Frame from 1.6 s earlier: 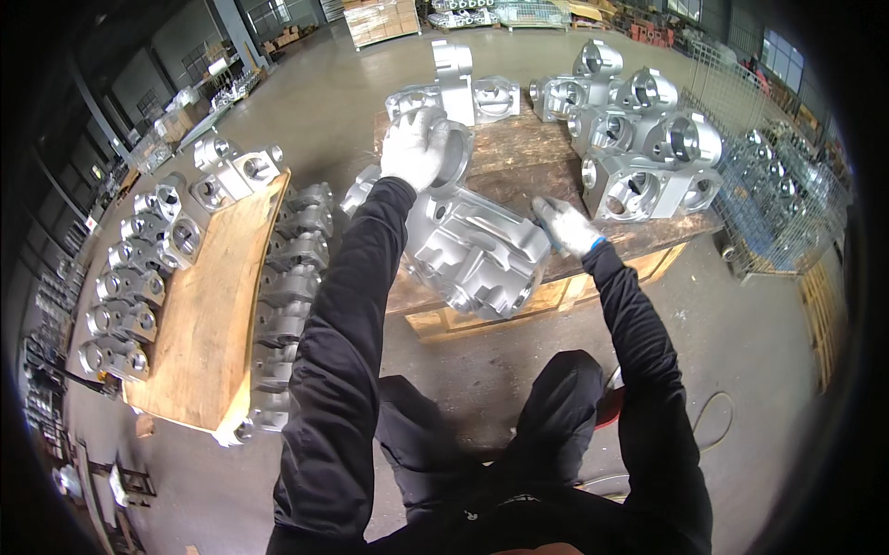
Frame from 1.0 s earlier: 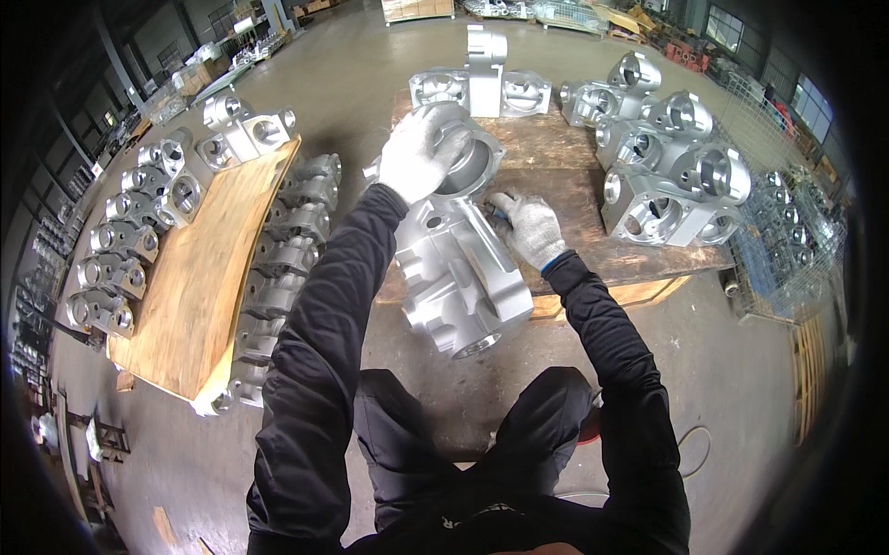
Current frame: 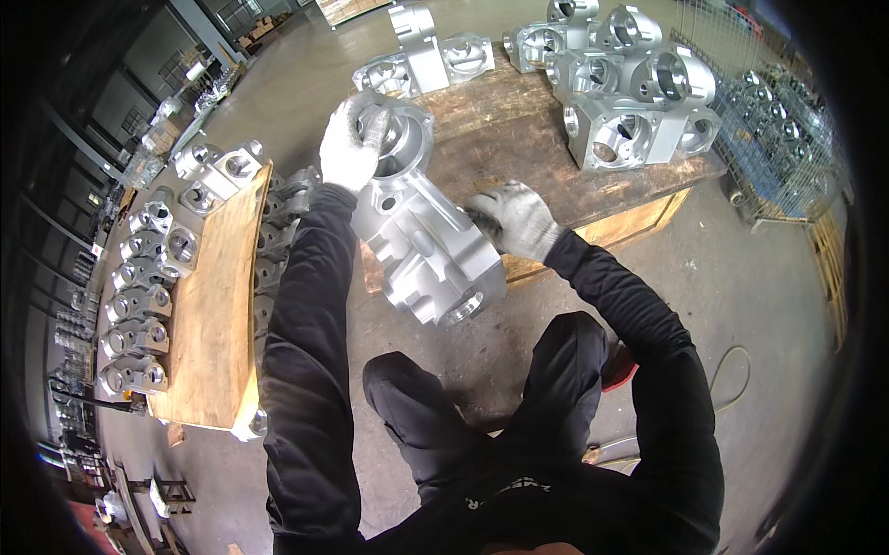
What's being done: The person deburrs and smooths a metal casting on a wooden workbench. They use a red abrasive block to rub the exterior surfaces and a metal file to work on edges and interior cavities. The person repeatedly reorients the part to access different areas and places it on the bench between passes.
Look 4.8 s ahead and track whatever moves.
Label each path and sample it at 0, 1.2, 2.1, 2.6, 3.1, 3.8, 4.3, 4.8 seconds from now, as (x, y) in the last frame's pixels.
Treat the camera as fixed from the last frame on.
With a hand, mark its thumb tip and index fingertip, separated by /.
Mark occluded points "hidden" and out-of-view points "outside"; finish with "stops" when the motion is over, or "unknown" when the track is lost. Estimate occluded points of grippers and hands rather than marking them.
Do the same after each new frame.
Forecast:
large silver metal casting: (410, 222) (413, 222) (412, 227) (425, 234) (423, 232) (416, 237) stops
dark-handled metal file: (476, 215) (497, 258) (507, 297) (461, 292) (457, 291) (468, 330) (469, 358) (483, 341)
left hand: (385, 117)/(374, 101) (478, 214)/(462, 223) (475, 218)/(458, 228) (460, 286)/(459, 285) (460, 291)/(456, 287) (466, 276)/(463, 276) (478, 272)/(457, 275) (472, 267)/(453, 270)
right hand: (480, 224)/(468, 204) (501, 259)/(501, 248) (507, 303)/(512, 295) (454, 298)/(459, 295) (448, 296)/(450, 294) (456, 332)/(463, 328) (463, 355)/(470, 355) (466, 339)/(465, 342)

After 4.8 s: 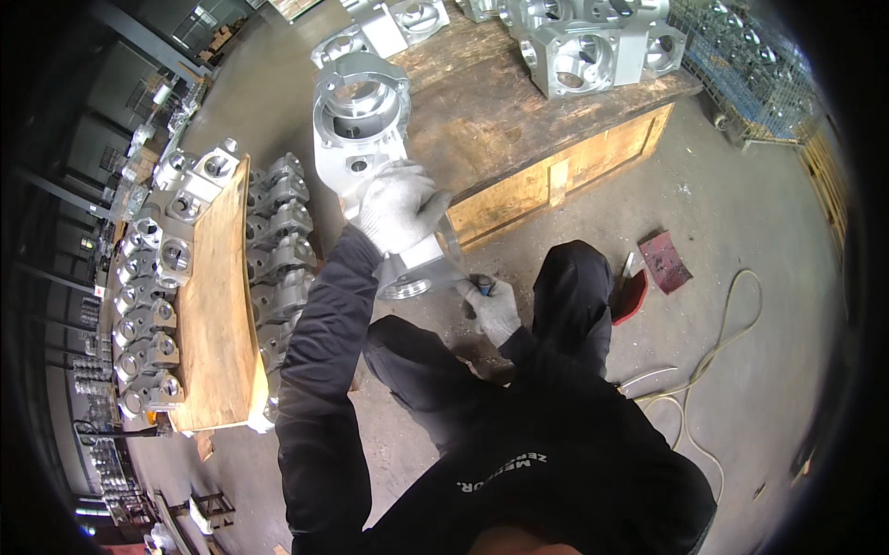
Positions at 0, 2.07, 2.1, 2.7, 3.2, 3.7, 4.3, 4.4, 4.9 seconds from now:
large silver metal casting: (378, 180) (413, 133) (413, 133) (414, 131) (414, 132) (412, 132) (377, 157) (377, 160) (398, 155)
dark-handled metal file: (476, 282) (511, 213) (511, 212) (521, 216) (512, 207) (636, 217) (614, 366) (606, 352) (610, 354)
left hand: (446, 200)/(427, 207) (497, 95)/(469, 117) (497, 95)/(469, 117) (491, 95)/(472, 120) (499, 97)/(475, 119) (483, 93)/(461, 107) (414, 103)/(417, 92) (412, 107)/(422, 90) (450, 93)/(432, 91)
right hand: (457, 282)/(458, 285) (497, 200)/(501, 192) (495, 203)/(499, 193) (513, 231)/(526, 222) (515, 221)/(524, 215) (627, 225)/(634, 216) (612, 359)/(615, 361) (608, 354)/(612, 354) (615, 366)/(621, 353)

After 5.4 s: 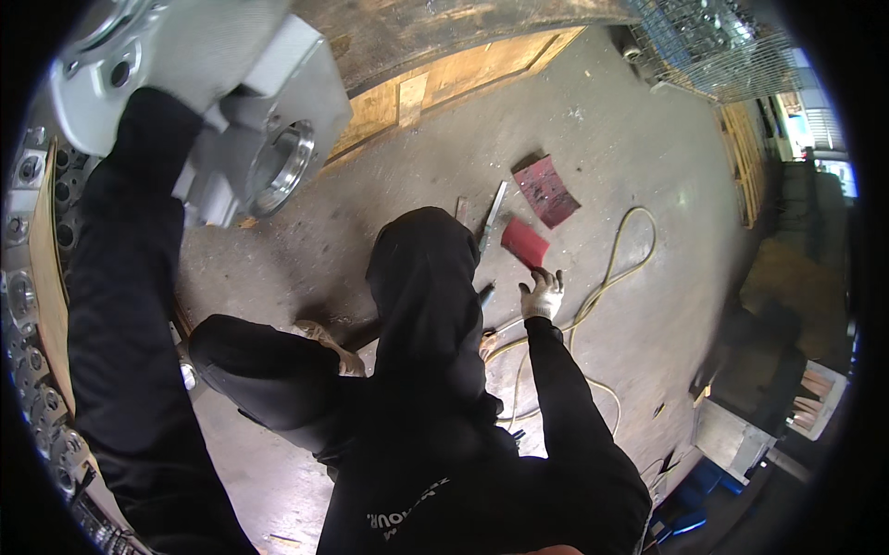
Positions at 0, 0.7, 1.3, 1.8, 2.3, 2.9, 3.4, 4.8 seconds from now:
large silver metal casting: (187, 97) (190, 65) (190, 65) (190, 65) (180, 57) (194, 66) (192, 64) (229, 78)
red abrasive sheet: (525, 244) (532, 470) (256, 349) (279, 338) (335, 193) (298, 244) (298, 221) (195, 17)
left hand: outside (500, 307)/(430, 175) (282, 276)/(279, 258) (266, 271)/(306, 217) (189, 135)/(179, 96) (287, 21)/(283, 19) (287, 19)/(281, 18) unknown
right hand: (521, 286)/(534, 274) (539, 282)/(546, 233) (287, 269)/(295, 217) (298, 291)/(334, 188) (366, 194)/(335, 162) (293, 227)/(287, 196) (289, 193)/(279, 187) (146, 27)/(149, 10)

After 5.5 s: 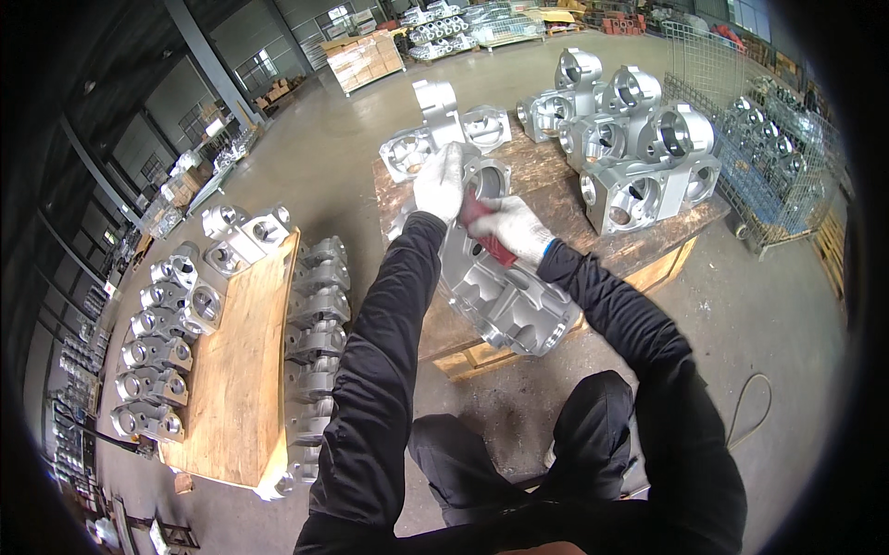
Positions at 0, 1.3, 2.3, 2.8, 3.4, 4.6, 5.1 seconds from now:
red abrasive sheet: (485, 229) (518, 224) (497, 363) (474, 322) (469, 336) (477, 339) (459, 318)
left hand: (451, 149)/(457, 145) (466, 158)/(462, 152) (486, 179)/(478, 154) (424, 269)/(417, 256) (429, 271)/(428, 272) (475, 332)/(467, 324) (479, 334)/(477, 323)
right hand: (474, 221)/(471, 222) (520, 225)/(513, 225) (493, 382)/(486, 366) (488, 346)/(478, 324) (462, 358)/(457, 340) (546, 278)/(551, 253) (537, 172)/(537, 168)

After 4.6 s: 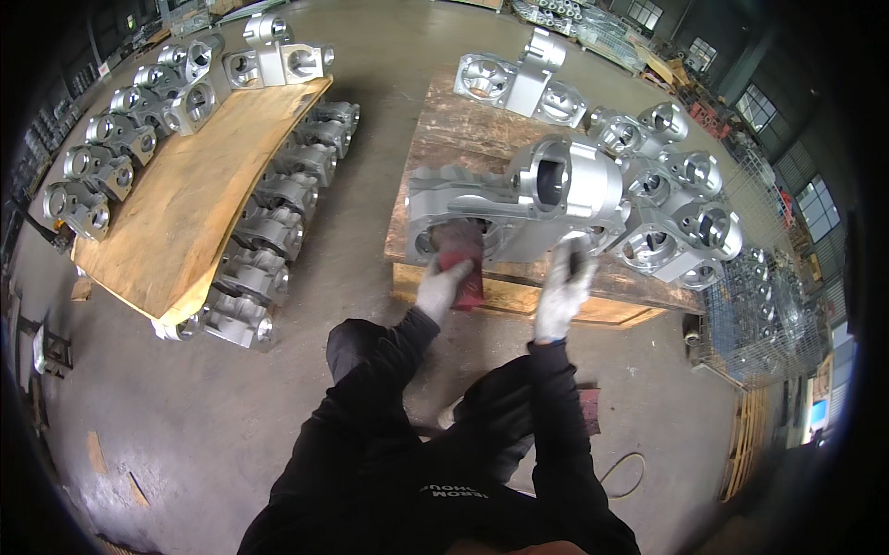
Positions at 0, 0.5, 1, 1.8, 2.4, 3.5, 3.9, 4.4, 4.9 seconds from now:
red abrasive sheet: (463, 269) (454, 240) (471, 247) (529, 306) (589, 293) (530, 262) (527, 260) (524, 261) (535, 281)
left hand: (468, 261)/(460, 250) (464, 266)/(467, 255) (475, 235)/(468, 220) (534, 311)/(526, 289) (424, 236)/(405, 214) (532, 112)/(529, 112) (526, 113)/(522, 113) (536, 117)/(526, 112) (533, 278)/(527, 276)
right hand: (573, 254)/(582, 236) (620, 169)/(613, 165) (627, 171)/(619, 164) (545, 315)/(515, 304) (591, 287)/(597, 274) (534, 262)/(527, 258) (520, 267)/(530, 257) (529, 259)/(524, 250) (555, 282)/(542, 270)

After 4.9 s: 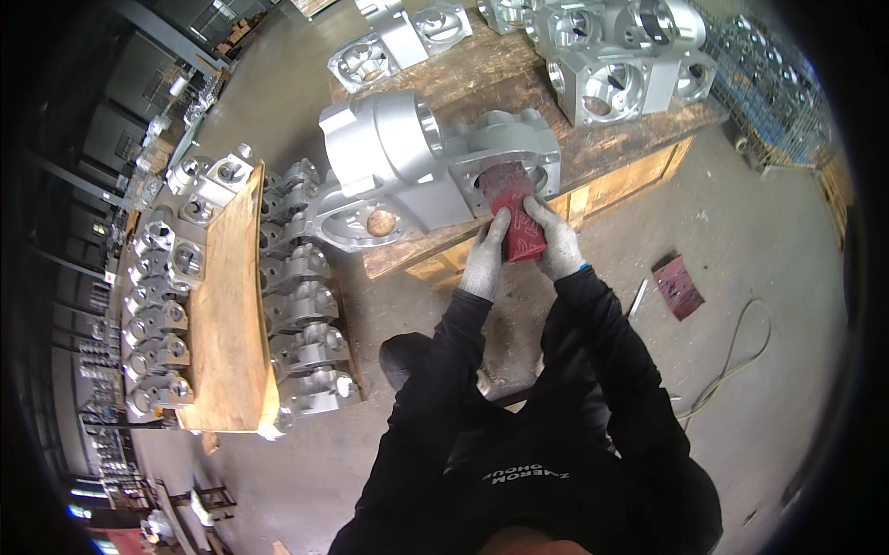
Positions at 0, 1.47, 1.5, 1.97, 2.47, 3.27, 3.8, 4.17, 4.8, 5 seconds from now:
red abrasive sheet: (513, 211) (529, 191) (534, 190) (529, 185) (553, 236) (526, 216) (510, 234) (528, 237) (532, 241) (485, 176)
left hand: (501, 214)/(506, 210) (530, 182)/(521, 168) (539, 183)/(530, 169) (518, 209)/(517, 187) (522, 237)/(493, 218) (289, 108)/(278, 106) (315, 93)/(303, 101) (316, 92)/(300, 101) (324, 90)/(303, 100) (329, 89)/(309, 97)
right hand: (529, 200)/(519, 193) (524, 129)/(517, 114) (523, 129)/(517, 114) (565, 154)/(587, 136) (572, 225)/(557, 212) (545, 240)/(524, 213) (523, 253)/(507, 229) (515, 237)/(505, 229) (528, 264)/(523, 226) (501, 199)/(483, 167)

